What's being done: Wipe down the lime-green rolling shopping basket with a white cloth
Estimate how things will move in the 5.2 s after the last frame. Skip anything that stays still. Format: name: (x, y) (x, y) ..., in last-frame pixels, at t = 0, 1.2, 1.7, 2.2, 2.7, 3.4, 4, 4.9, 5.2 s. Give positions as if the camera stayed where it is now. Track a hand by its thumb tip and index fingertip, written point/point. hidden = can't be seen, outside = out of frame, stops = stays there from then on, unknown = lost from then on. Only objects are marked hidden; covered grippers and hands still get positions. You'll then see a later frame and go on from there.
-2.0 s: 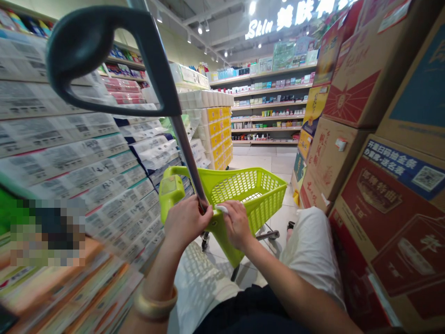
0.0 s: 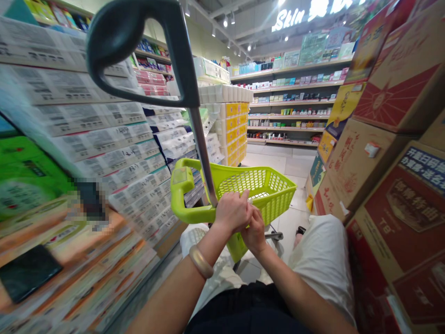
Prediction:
white cloth: hidden hidden (257, 208) (245, 206) (246, 206) (256, 206) (258, 208) stops
left hand: (248, 205)/(247, 194) (234, 206)/(237, 200) (233, 202)/(230, 205) stops
right hand: (242, 217)/(241, 205) (237, 209)/(232, 204) (239, 208)/(234, 205) (245, 207)/(240, 206) (246, 208)/(241, 207) (236, 209)/(232, 208) (235, 207)/(233, 209) (236, 209)/(234, 207) (260, 209)/(255, 205)

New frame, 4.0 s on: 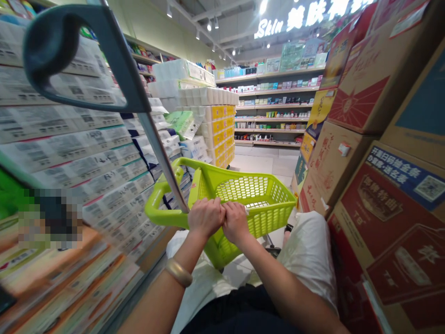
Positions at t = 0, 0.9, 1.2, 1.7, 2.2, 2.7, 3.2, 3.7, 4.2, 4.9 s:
lime-green rolling shopping basket: (235, 201) (235, 201) (236, 202) (236, 200) (237, 200) (233, 198) (232, 193) (229, 196) stops
white cloth: (245, 211) (246, 209) (249, 209) (229, 210) (224, 207) (261, 208) (254, 212) (250, 219) (229, 209) (228, 209)
left hand: (219, 206)/(217, 208) (219, 206)/(217, 208) (220, 205)/(217, 208) (217, 203)/(215, 206) (214, 198)/(212, 202) (208, 193)/(206, 196) (227, 210)/(230, 200) (220, 216)/(225, 203) (220, 217)/(226, 205) (220, 216)/(225, 207)
right hand: (222, 212)/(220, 214) (224, 213)/(221, 212) (248, 212)/(243, 208) (232, 215)/(226, 208) (226, 212)/(222, 205) (261, 211)/(257, 205) (251, 216)/(251, 207) (250, 222)/(248, 216) (233, 213)/(231, 211) (231, 214)/(229, 212)

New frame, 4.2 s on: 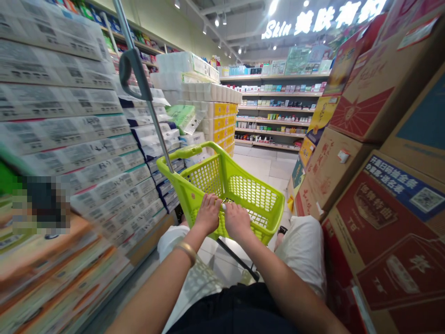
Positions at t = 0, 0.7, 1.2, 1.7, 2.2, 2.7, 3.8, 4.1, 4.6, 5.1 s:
white cloth: (225, 207) (224, 207) (244, 220) (237, 217) (227, 211) (243, 220) (221, 211) (243, 223) (221, 212) (232, 219)
right hand: (229, 211)/(227, 209) (228, 212)/(225, 210) (246, 225)/(243, 219) (240, 222)/(238, 218) (232, 219)/(228, 214) (246, 226)/(241, 220) (226, 217)/(223, 215) (245, 228)/(241, 223) (226, 219)/(223, 216) (237, 227)/(233, 222)

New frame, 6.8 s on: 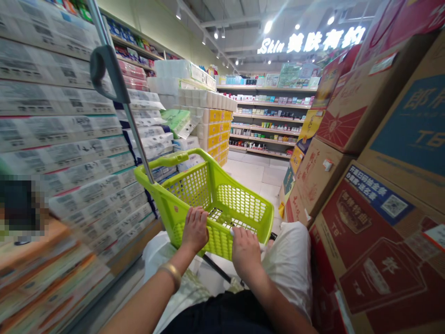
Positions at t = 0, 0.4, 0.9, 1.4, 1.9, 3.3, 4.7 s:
white cloth: (234, 231) (214, 222) (245, 239) (224, 228) (242, 236) (223, 228) (212, 216)
right hand: (236, 237)/(232, 232) (218, 228)/(215, 225) (247, 242)/(242, 237) (229, 235)/(224, 229) (246, 241)/(239, 234) (228, 234)/(223, 228) (218, 222)/(212, 218)

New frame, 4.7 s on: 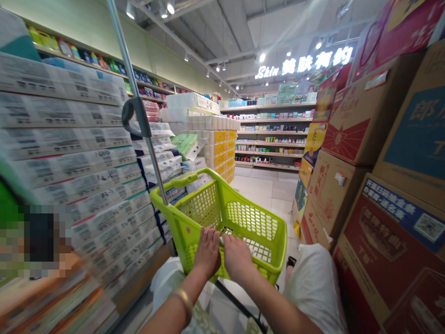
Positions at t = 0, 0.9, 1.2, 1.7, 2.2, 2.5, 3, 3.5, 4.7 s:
lime-green rolling shopping basket: (223, 225) (225, 225) (226, 226) (233, 222) (233, 216) (234, 214) (234, 216) stops
white cloth: (222, 240) (240, 248) (255, 255) (249, 252) (245, 256) (253, 252) (260, 241) (258, 246) (251, 247)
left hand: (215, 249)/(221, 237) (217, 252)/(223, 237) (219, 252)/(224, 236) (216, 244)/(223, 228) (224, 255)/(235, 229) (234, 270)/(241, 244) (225, 262)/(233, 238) (224, 264)/(231, 240) (221, 263)/(229, 239)
right hand: (229, 248)/(223, 243) (246, 255)/(240, 250) (262, 261)/(254, 255) (256, 259)/(247, 250) (250, 262)/(242, 250) (246, 263)/(236, 253) (262, 248)/(255, 241) (259, 249)/(252, 245) (252, 250)/(246, 249)

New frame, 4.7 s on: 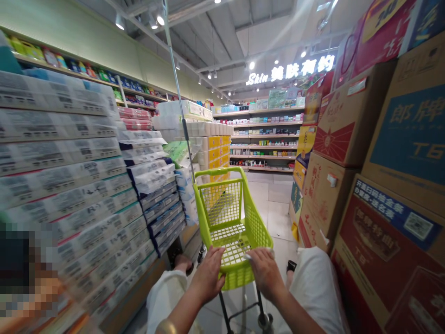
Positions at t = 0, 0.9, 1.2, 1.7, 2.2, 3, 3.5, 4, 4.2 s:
lime-green rolling shopping basket: (229, 225) (230, 223) (230, 220) (233, 214) (234, 212) (230, 215) (228, 217) (230, 226) (231, 229)
white cloth: (249, 256) (250, 252) (250, 253) (240, 251) (240, 252) (250, 253) (239, 259) (242, 278) (242, 280)
left hand: (219, 276)/(226, 250) (220, 272)/(227, 246) (219, 268)/(225, 244) (217, 264)/(222, 241) (223, 264)/(225, 241) (218, 273)/(223, 245) (212, 273)/(219, 247) (217, 287)/(222, 262) (215, 294)/(222, 265)
right hand: (251, 260)/(244, 258) (249, 255)/(243, 254) (240, 258)/(235, 256) (233, 259)/(227, 253) (230, 262)/(224, 254) (245, 258)/(239, 252) (237, 263)/(231, 257) (221, 284)/(216, 281) (231, 285)/(226, 284)

